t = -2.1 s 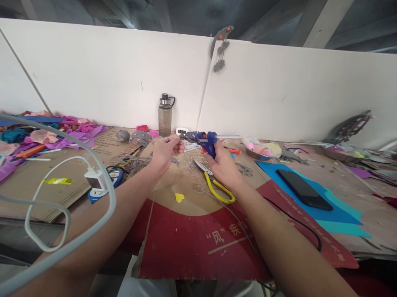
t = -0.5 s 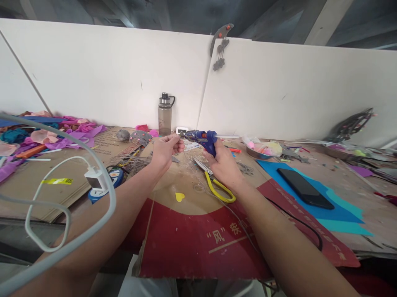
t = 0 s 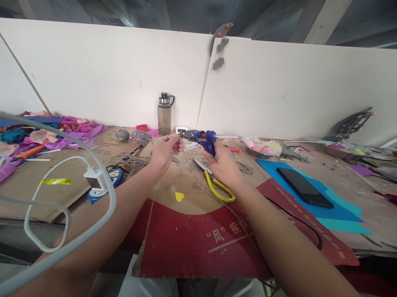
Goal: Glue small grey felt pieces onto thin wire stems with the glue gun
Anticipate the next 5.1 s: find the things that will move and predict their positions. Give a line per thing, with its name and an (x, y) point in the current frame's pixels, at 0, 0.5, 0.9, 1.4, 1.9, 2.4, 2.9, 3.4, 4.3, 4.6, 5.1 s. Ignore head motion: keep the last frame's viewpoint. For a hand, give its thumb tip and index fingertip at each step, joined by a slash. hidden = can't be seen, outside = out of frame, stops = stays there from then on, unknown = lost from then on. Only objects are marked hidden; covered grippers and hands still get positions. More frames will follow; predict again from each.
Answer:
blue hot glue gun: (206, 139) (215, 146) (221, 150) (227, 164) stops
small grey felt piece: (181, 134) (179, 135) (182, 134) (194, 140) (197, 146) (201, 145) (203, 147) (204, 149) (204, 150) (204, 151) (201, 150)
left hand: (182, 135)/(180, 140) (179, 137)/(178, 141) (183, 137)/(178, 140) (193, 140)/(191, 144) (197, 146)/(193, 147) (203, 147)/(199, 150) (203, 147)/(200, 149) (204, 150)/(202, 150) (205, 150)/(203, 150) (205, 151)/(203, 152) (202, 152)/(199, 154)

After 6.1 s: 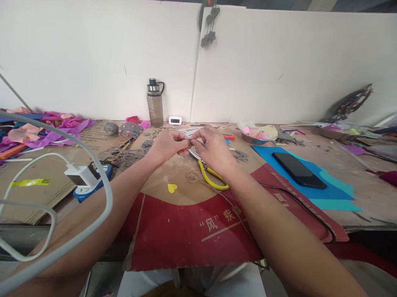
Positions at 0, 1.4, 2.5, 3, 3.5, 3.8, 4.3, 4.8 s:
scissors with yellow and red handles: (207, 170) (207, 170) (207, 170) (201, 162) (194, 153) (188, 144) stops
small grey felt piece: (190, 143) (192, 138) (141, 108) (147, 113) (157, 126) (162, 123) (166, 122) (164, 120)
long grey string: hidden hidden (238, 212) (234, 212) (231, 211) (228, 211) stops
left hand: (191, 144)/(191, 145) (193, 140)/(191, 139) (144, 109)/(143, 110) (148, 113)/(148, 113) (157, 127)/(156, 127) (163, 125)/(162, 126) (168, 122)/(166, 124) (167, 120)/(165, 122)
right hand: (196, 141)/(194, 140) (198, 136)/(196, 140) (208, 154)/(211, 159) (213, 171)/(209, 165) unknown

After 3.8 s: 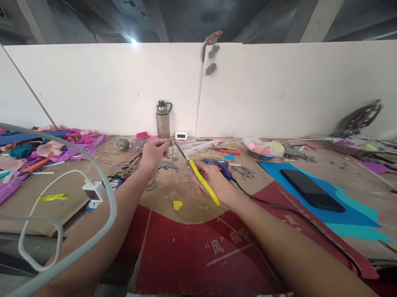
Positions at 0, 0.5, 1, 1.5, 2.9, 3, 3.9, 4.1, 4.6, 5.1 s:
scissors with yellow and red handles: (194, 167) (196, 169) (196, 166) (194, 167) (200, 163) (200, 163) (199, 179) (199, 164) (198, 161) (199, 161)
small grey felt piece: (171, 141) (174, 140) (173, 139) (173, 138) (178, 139) (178, 139) (178, 140) (175, 138) (174, 140) (175, 142)
left hand: (172, 142)/(170, 143) (176, 140)/(174, 142) (175, 140)/(174, 140) (174, 140)/(174, 137) (177, 139)/(176, 140) (177, 140)/(177, 142) (181, 142)/(177, 142) (177, 140)/(174, 141) stops
right hand: (194, 176)/(189, 175) (197, 173)/(192, 167) (198, 170)/(195, 157) (198, 173)/(193, 161) (203, 166)/(200, 156) (203, 167)/(199, 159) (202, 181)/(200, 175) (199, 170)/(200, 162) (197, 169)/(198, 154) (204, 167)/(201, 152)

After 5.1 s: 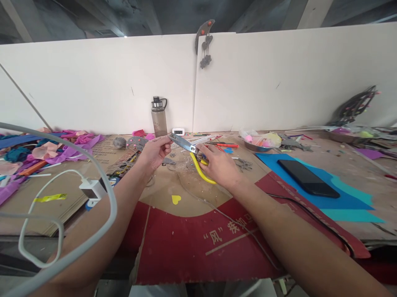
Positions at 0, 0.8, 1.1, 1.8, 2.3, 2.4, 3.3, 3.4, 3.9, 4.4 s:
blue hot glue gun: (219, 157) (219, 157) (219, 157) (219, 157) (217, 153) (216, 154) (219, 117) (215, 113) (201, 114) (199, 115)
scissors with yellow and red handles: (195, 155) (196, 155) (196, 156) (198, 166) (196, 174) stops
small grey felt piece: (171, 138) (171, 139) (169, 140) (171, 140) (174, 143) stops
right hand: (201, 161)/(197, 147) (204, 160)/(198, 147) (203, 161)/(197, 148) (202, 170)/(202, 164) (216, 156)/(220, 158) (215, 160)/(221, 161) (210, 145)/(213, 142) (209, 144)/(210, 144) (203, 150)/(201, 148) (203, 151)/(200, 151)

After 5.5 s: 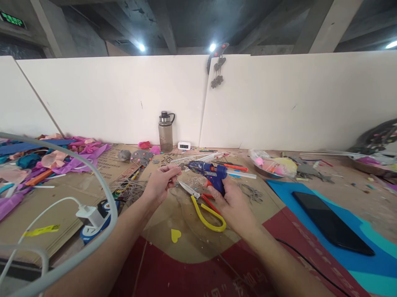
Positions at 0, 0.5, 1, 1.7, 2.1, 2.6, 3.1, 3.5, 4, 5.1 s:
blue hot glue gun: (212, 173) (212, 173) (212, 172) (212, 172) (213, 172) (213, 173) (212, 172) (222, 170) (214, 181) (214, 181)
small grey felt piece: (182, 167) (182, 167) (181, 166) (182, 167) (182, 167) (182, 167) (182, 168) (180, 168) (190, 172) (204, 186)
left hand: (182, 168)/(179, 173) (182, 167)/(179, 173) (181, 167)/(178, 172) (182, 168)/(178, 172) (182, 168)/(179, 173) (182, 168)/(178, 173) (182, 168)/(178, 173) (182, 169)/(178, 170) (193, 173)/(190, 169) (204, 186)/(202, 191)
right hand: (211, 185)/(208, 180) (210, 185)/(207, 179) (210, 185)/(207, 181) (211, 184)/(208, 179) (211, 185)/(208, 178) (211, 184)/(208, 180) (211, 184)/(208, 179) (219, 179)/(219, 181) (218, 174)/(214, 178) (210, 180)/(208, 187)

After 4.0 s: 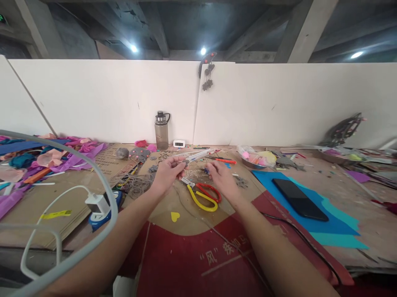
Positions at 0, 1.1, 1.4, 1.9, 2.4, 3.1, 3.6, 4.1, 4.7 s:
small grey felt piece: (186, 163) (198, 173) (199, 174) (196, 169) (199, 172) (199, 172) (200, 171) (192, 166) (196, 173)
left hand: (188, 163)/(185, 160) (198, 173)/(196, 178) (201, 176)/(199, 181) (197, 171)/(193, 174) (200, 176)/(196, 169) (200, 176)/(196, 166) (200, 174)/(197, 173) (193, 167)/(190, 168) (197, 173)/(193, 173)
right hand: (210, 164)/(207, 169) (203, 168)/(201, 175) (200, 171)/(203, 176) (204, 168)/(203, 172) (200, 172)/(203, 176) (202, 174)/(200, 169) (201, 173)/(202, 177) unknown

